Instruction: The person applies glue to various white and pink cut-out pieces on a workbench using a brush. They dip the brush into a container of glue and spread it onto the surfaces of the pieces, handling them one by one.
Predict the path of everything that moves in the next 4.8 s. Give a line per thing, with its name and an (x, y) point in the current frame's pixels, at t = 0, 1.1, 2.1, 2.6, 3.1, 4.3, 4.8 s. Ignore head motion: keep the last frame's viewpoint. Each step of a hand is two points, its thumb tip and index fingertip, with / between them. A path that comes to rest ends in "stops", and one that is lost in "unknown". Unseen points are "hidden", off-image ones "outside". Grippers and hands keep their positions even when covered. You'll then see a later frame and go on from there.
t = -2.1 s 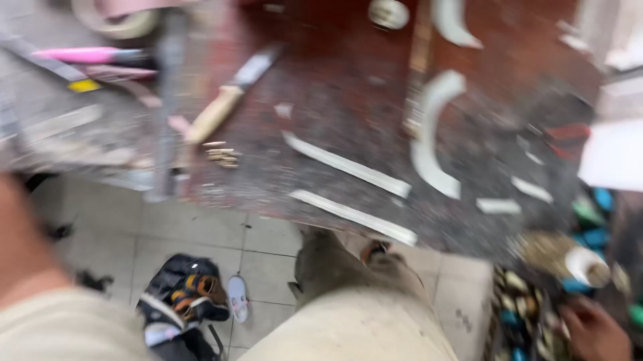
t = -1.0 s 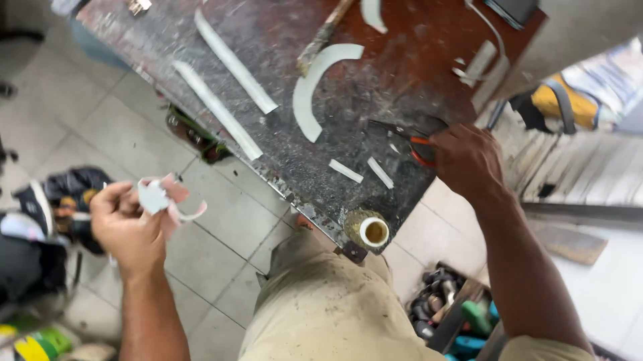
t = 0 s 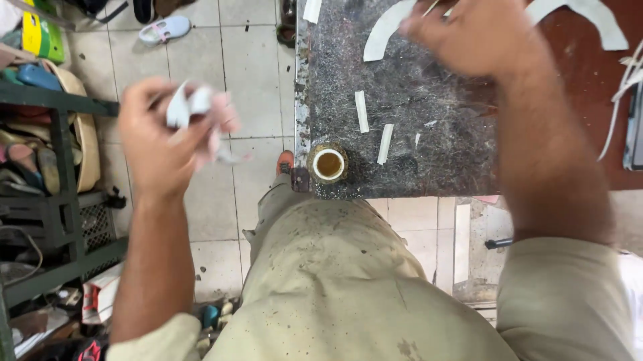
glue jar with white rim: (328, 163) (328, 163) (328, 163) (328, 163) (257, 143) (401, 3) (441, 34)
curved white and pink cut-out with jagged end: (183, 105) (460, 147) stops
curved white and pink cut-out: (221, 115) (545, 64) stops
left hand: (217, 109)/(186, 89) (459, 56)/(472, 36) (319, 269)/(337, 236) (343, 198)/(294, 123) (292, 161)/(258, 117) (431, 29)/outside (443, 70)/outside
right hand: (403, 22)/(424, 4) (580, 81)/(621, 54) (453, 187)/(465, 175) (422, 132)/(428, 121) (517, 1)/outside outside outside

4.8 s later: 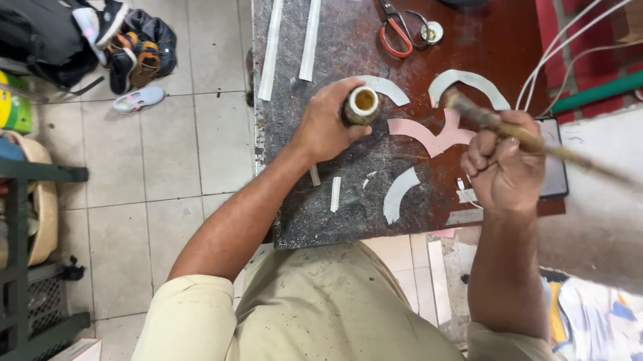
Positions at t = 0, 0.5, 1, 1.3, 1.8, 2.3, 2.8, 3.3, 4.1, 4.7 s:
long wooden glue brush: (548, 147) (487, 112) (428, 57) (492, 67) (536, 192) (532, 223) (531, 212) (542, 210) (516, 225) (516, 256)
left hand: (368, 132)/(360, 81) (372, 137)/(362, 75) (371, 137)/(361, 77) (371, 136)/(362, 79) (371, 142)/(361, 90) (325, 138)/(311, 90) (399, 245)/(406, 229) (395, 253)/(400, 237) (390, 257)/(389, 248) (391, 232)/(389, 236)
right hand: (504, 144)/(507, 117) (430, 107)/(434, 106) (366, 98)/(368, 90) (432, 81)/(431, 76) (549, 158)/(527, 167) (466, 211)/(484, 198) (442, 189)/(456, 185) (458, 172)/(474, 173) (424, 197)/(437, 197) (424, 230)/(435, 235)

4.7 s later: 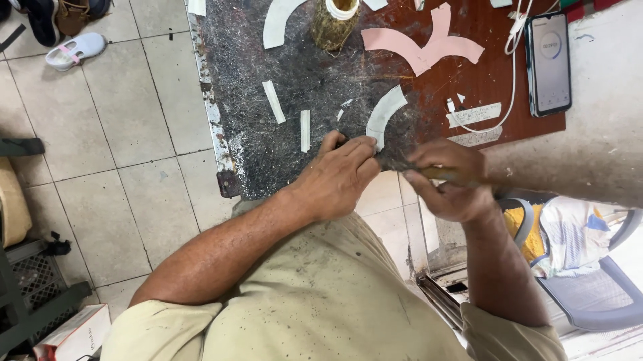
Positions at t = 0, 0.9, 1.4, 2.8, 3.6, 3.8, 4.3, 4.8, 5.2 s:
long wooden glue brush: (512, 183) (529, 140) (494, 208) (515, 187) (490, 172) (462, 187) (353, 158) (358, 153) (375, 143)
curved white and pink cut-out with jagged end: (382, 114) (382, 114) (382, 114) (382, 114) (349, 134) (257, 140) (248, 160) (248, 185) (244, 174)
left hand: (369, 172)/(368, 177) (368, 182)/(365, 185) (364, 191)/(361, 195) (358, 188)/(378, 171) (328, 162)/(337, 162) (257, 185)/(250, 185) (251, 224)/(242, 203) (247, 243)/(227, 227) (246, 226)/(210, 214)
right hand: (405, 166)/(418, 170) (421, 109)/(441, 110) (409, 127)/(423, 131) (425, 180)/(437, 182) (436, 189)/(440, 197) (430, 190)/(428, 195) (345, 168)/(373, 179) (349, 154)/(373, 171) (376, 148)/(403, 172)

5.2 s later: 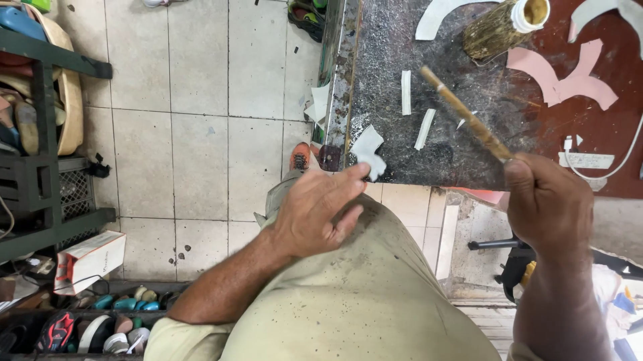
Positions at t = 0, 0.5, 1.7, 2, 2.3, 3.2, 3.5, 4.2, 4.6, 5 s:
glue jar with white rim: (504, 30) (504, 30) (504, 30) (504, 30) (504, 30) (504, 30) (504, 30) (512, 55) (513, 56) (524, 39)
long wooden glue brush: (507, 158) (506, 161) (521, 123) outside outside outside outside outside outside outside
curved white and pink cut-out with jagged end: (368, 151) (377, 113) (380, 119) stops
curved white and pink cut-out: (589, 86) (589, 86) (589, 86) (589, 86) (589, 86) (510, 142) (501, 155) stops
left hand: (360, 202)/(357, 180) (366, 178)/(370, 147) (322, 192)/(319, 171) (414, 176)/(425, 165) (558, 116)/(595, 103) (499, 173)/(521, 163) (517, 161)/(528, 145) (486, 73)/(551, 7) (491, 72)/(542, 21) (492, 54)/(540, 5)
right hand: (513, 163)/(524, 194) (511, 162)/(508, 182) (514, 129)/(529, 128) (641, 215)/(618, 213) outside/(625, 267) outside outside (604, 113)/(621, 107) (562, 79)/(575, 72) outside

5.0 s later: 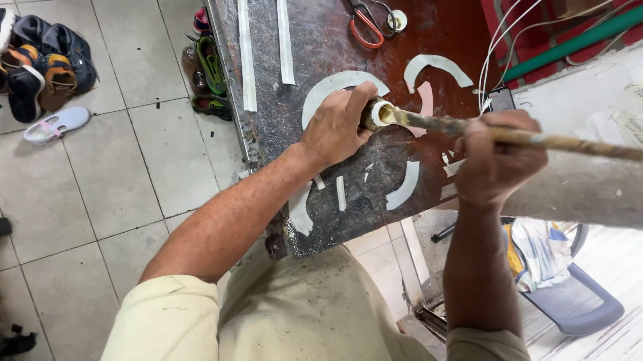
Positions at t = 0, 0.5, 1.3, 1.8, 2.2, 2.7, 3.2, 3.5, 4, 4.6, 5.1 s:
long wooden glue brush: (522, 137) (601, 138) (520, 166) (522, 176) (510, 214) (507, 229) (523, 183) (518, 186) (508, 202) (518, 188) (505, 197)
left hand: (361, 128)/(373, 97) (364, 126)/(366, 74) (403, 220)/(425, 208) (404, 234)/(411, 224) (385, 255)/(391, 245) (377, 259)/(387, 252) (383, 264)/(390, 255) (382, 265)/(389, 254) (375, 265)/(381, 256) (373, 268)/(379, 257) (372, 261)/(378, 253)
right hand: (470, 117)/(469, 123) (635, 171)/(623, 145) (453, 166)/(467, 160) (453, 167)/(469, 164) (441, 194)/(456, 195) (435, 215)/(452, 217) (457, 161)/(475, 164) (453, 175)/(468, 176) (448, 193)/(463, 195) (452, 162)/(471, 165) (447, 181)/(461, 186)

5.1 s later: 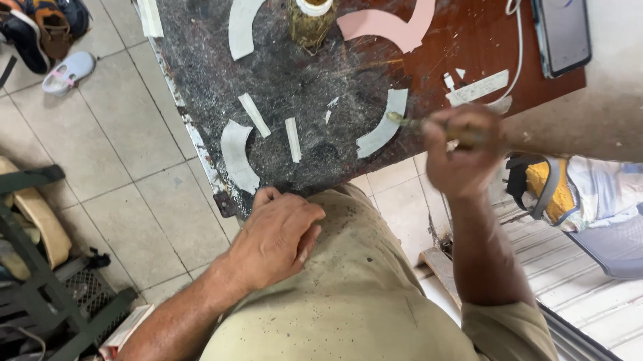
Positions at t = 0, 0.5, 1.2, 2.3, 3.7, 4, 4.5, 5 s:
long wooden glue brush: (512, 138) (509, 190) (612, 222) (507, 142) (488, 43) (457, 154) (476, 185) (499, 161)
curved white and pink cut-out: (377, 23) (377, 23) outside (348, 92) stops
left hand: (314, 226)/(321, 216) (314, 210)/(318, 195) (411, 28)/(404, 20) (348, 159)/(347, 164) (339, 171)/(339, 174) (329, 168)/(338, 184) (322, 120)/(338, 111) (331, 121)/(336, 107)
right hand: (433, 116)/(451, 123) (387, 178)/(410, 176) (573, 204)/(583, 202) (387, 135)/(407, 126) (377, 71)/(400, 64) (369, 125)/(382, 133) (380, 167)/(388, 177) (380, 136)/(386, 144)

